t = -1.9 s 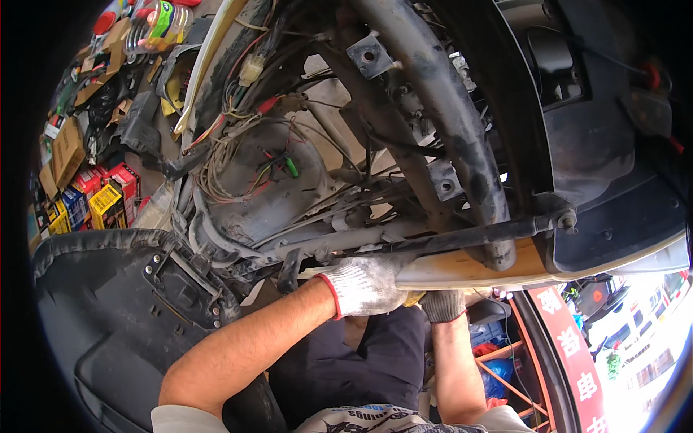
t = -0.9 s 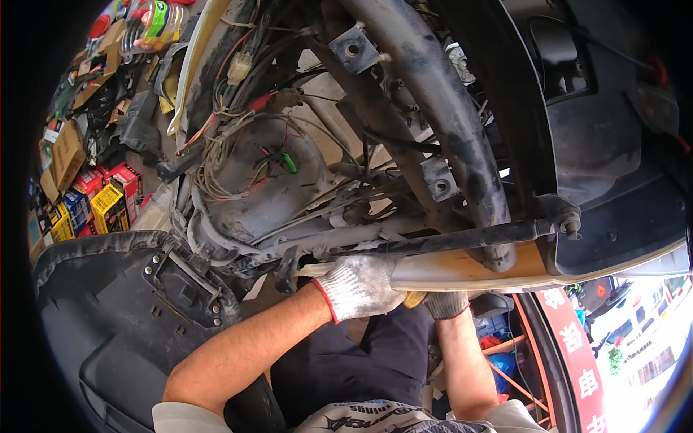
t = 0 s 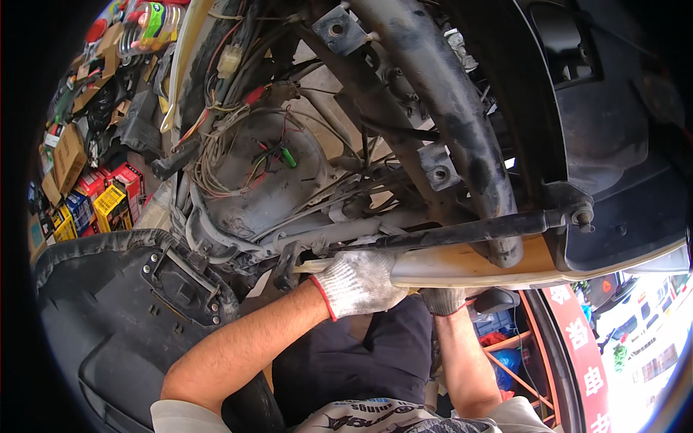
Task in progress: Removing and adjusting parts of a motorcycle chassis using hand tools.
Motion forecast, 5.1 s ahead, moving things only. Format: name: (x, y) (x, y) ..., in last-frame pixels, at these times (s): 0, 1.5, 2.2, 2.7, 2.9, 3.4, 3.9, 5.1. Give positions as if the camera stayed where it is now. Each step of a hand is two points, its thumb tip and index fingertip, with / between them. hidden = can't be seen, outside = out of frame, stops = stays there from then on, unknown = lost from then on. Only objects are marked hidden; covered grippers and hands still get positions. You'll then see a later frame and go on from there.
yellow-handled screwdriver: hidden (413, 287) (408, 282) (422, 241) (427, 236) (422, 256) (420, 206) (390, 181)
white scooter side panel: (504, 274) (502, 266) (516, 256) (520, 152) (505, 111) (498, 52) outside (651, 73)
left hand: (405, 284)/(402, 262) (404, 282)/(404, 261) (396, 278)/(396, 266) (409, 272)/(403, 235) (396, 263)/(386, 230) (349, 257)/(347, 239) (281, 265)/(281, 249) (369, 287)/(359, 230)
right hand: (449, 257)/(437, 248) (432, 261)/(418, 255) (432, 244)/(426, 238) (419, 234)/(412, 233) (425, 246)/(420, 242) (410, 256)/(412, 253) (413, 216)/(418, 209) (397, 230)/(404, 231)

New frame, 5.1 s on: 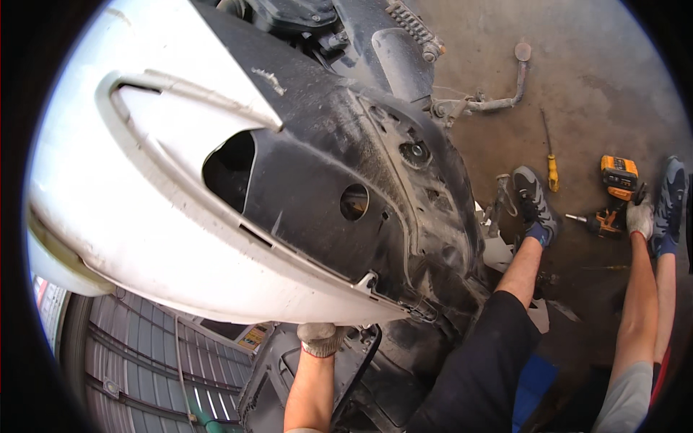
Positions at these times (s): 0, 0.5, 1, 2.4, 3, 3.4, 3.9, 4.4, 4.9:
orange-handled pliers: (640, 200) (640, 283) (465, 283) (439, 279) (463, 282) (463, 307) (445, 301) (448, 295) (451, 289)
white scooter side panel: (146, 184) (241, 166) (303, 142) (269, 161) (259, 166) (257, 166) (257, 176) (261, 174) (258, 180)
left hand: (315, 319)/(325, 286) (345, 317)/(366, 273) (360, 304)/(376, 287) (359, 308)/(366, 299) (355, 302)/(364, 277) (350, 301)/(363, 292) (350, 310)/(368, 291) (352, 307)/(363, 291) (348, 311)/(359, 290)
right hand: (635, 201)/(647, 196) (623, 304)/(625, 291) (497, 310)/(496, 279) (470, 300)/(476, 289) (482, 304)/(483, 292) (453, 342)/(477, 335) (463, 319)/(454, 300) (462, 310)/(461, 288) (462, 309)/(470, 290)

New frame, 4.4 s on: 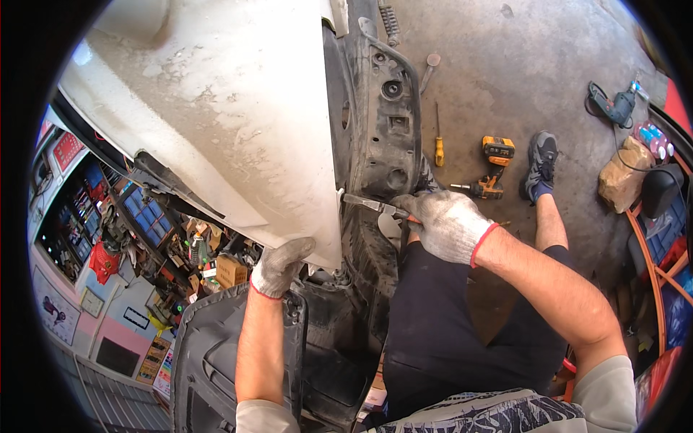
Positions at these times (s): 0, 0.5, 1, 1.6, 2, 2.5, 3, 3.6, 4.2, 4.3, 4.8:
orange-handled pliers: (395, 212) (395, 209) (398, 220) (396, 221) (401, 221) (400, 219) (399, 213) (400, 220) (399, 217) (399, 217) (403, 229)
white scooter side panel: (222, 103) (220, 107) (214, 110) (212, 112) (211, 113) (202, 117) (203, 119) (206, 118) (219, 125) (220, 126) (220, 119)
left hand: (303, 245)/(311, 227) (301, 249)/(309, 226) (301, 250)/(309, 221) (298, 254)/(303, 229) (299, 256)/(303, 237) (298, 260)/(298, 230) (295, 265)/(298, 239) (297, 258)/(298, 234) (304, 252)/(307, 239) (301, 255)/(306, 239) (304, 252)/(307, 221)
right hand: (412, 219)/(404, 206) (410, 221)/(411, 207) (416, 248)/(418, 242) (412, 241)/(412, 245) (418, 242)/(412, 246) (414, 239)/(411, 245) (409, 229)/(408, 234) (408, 239)/(414, 244) (403, 236)/(408, 240) (399, 239)/(409, 243) (397, 238)/(397, 246)

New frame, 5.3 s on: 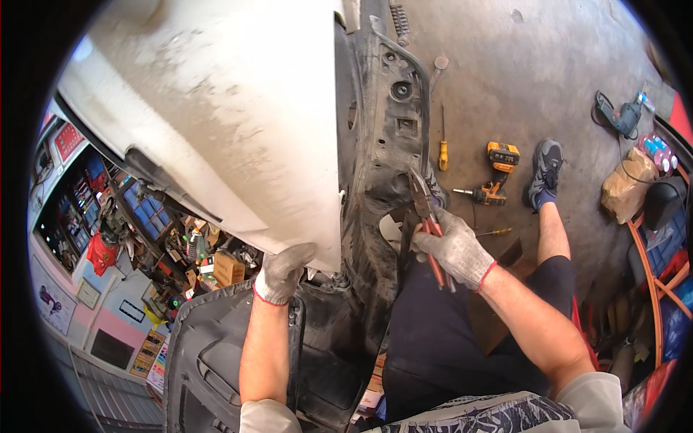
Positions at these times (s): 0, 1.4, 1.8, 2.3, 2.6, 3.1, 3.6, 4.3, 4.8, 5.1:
orange-handled pliers: (430, 224) (508, 271) (434, 242) (210, 253) (249, 236) (274, 219) (287, 206) (286, 217) (302, 211) hidden
white scooter side panel: (222, 108) (341, 185) (331, 162) (246, 236) (284, 240) (299, 230) (308, 222) (311, 228) (395, 173) (422, 153)
left hand: (304, 254)/(306, 230) (359, 250)/(359, 227) (351, 254)/(360, 244) (329, 278)/(341, 264) (316, 240)/(327, 214) (313, 237)/(327, 207) (328, 231)/(341, 210) (329, 237)/(347, 209) (398, 186)/(413, 174) (420, 167)/(430, 158)
right hand: (419, 238)/(419, 223) (495, 298)/(500, 266) (470, 308)/(429, 212) (171, 345)/(182, 228) (230, 265)/(234, 225) (243, 233)/(260, 210) (257, 213)/(273, 196) (254, 223)/(271, 204) (268, 216)/(291, 197) (267, 215)/(288, 197)

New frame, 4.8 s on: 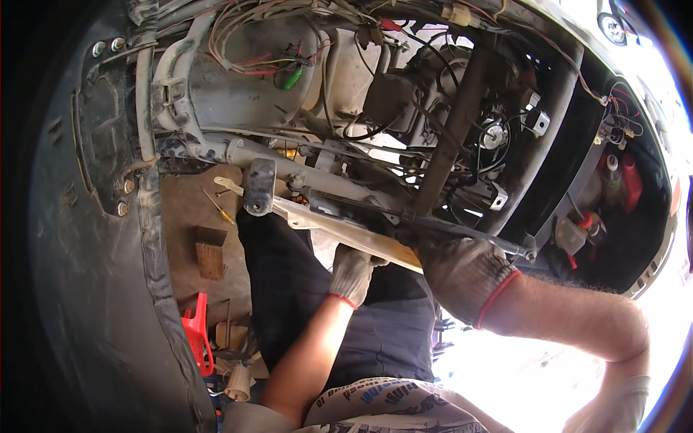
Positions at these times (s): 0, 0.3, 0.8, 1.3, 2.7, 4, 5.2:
orange-handled pliers: (407, 237) hidden hidden hidden hidden hidden (469, 292)
left hand: (374, 240)/(375, 239) (384, 246)/(383, 243) (370, 241)/(383, 246) (377, 233)/(386, 241) (377, 240)/(379, 241) (368, 227)/(378, 240) (349, 216)/(356, 217)
right hand: (441, 265)/(421, 231) (441, 261)/(431, 246) (432, 265)/(424, 247) (447, 266)/(438, 246) (441, 260)/(418, 233) (445, 270)/(430, 246) (505, 340)/(497, 304)

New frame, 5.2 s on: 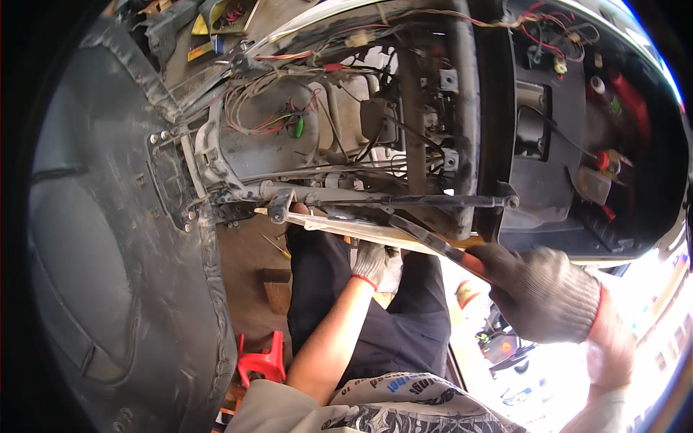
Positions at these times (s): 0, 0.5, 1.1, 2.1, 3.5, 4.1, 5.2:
orange-handled pliers: (453, 253) (427, 342) (406, 324) (336, 253) (353, 252) (372, 251) (379, 252)
white scooter side panel: (439, 245) (477, 233) (484, 182) (485, 150) (468, 177) (460, 144) (462, 167)
left hand: (380, 227)/(388, 227) (377, 220)/(382, 221) (386, 257)/(389, 242) (376, 220)/(375, 180) (390, 222)/(384, 202) (357, 206)/(357, 194) (385, 232)/(381, 204)
right hand: (505, 299)/(490, 262) (423, 368)/(422, 350) (400, 338)/(403, 328) (336, 254)/(337, 252) (345, 272)/(349, 256) (368, 287)/(366, 254) (383, 281)/(370, 257)

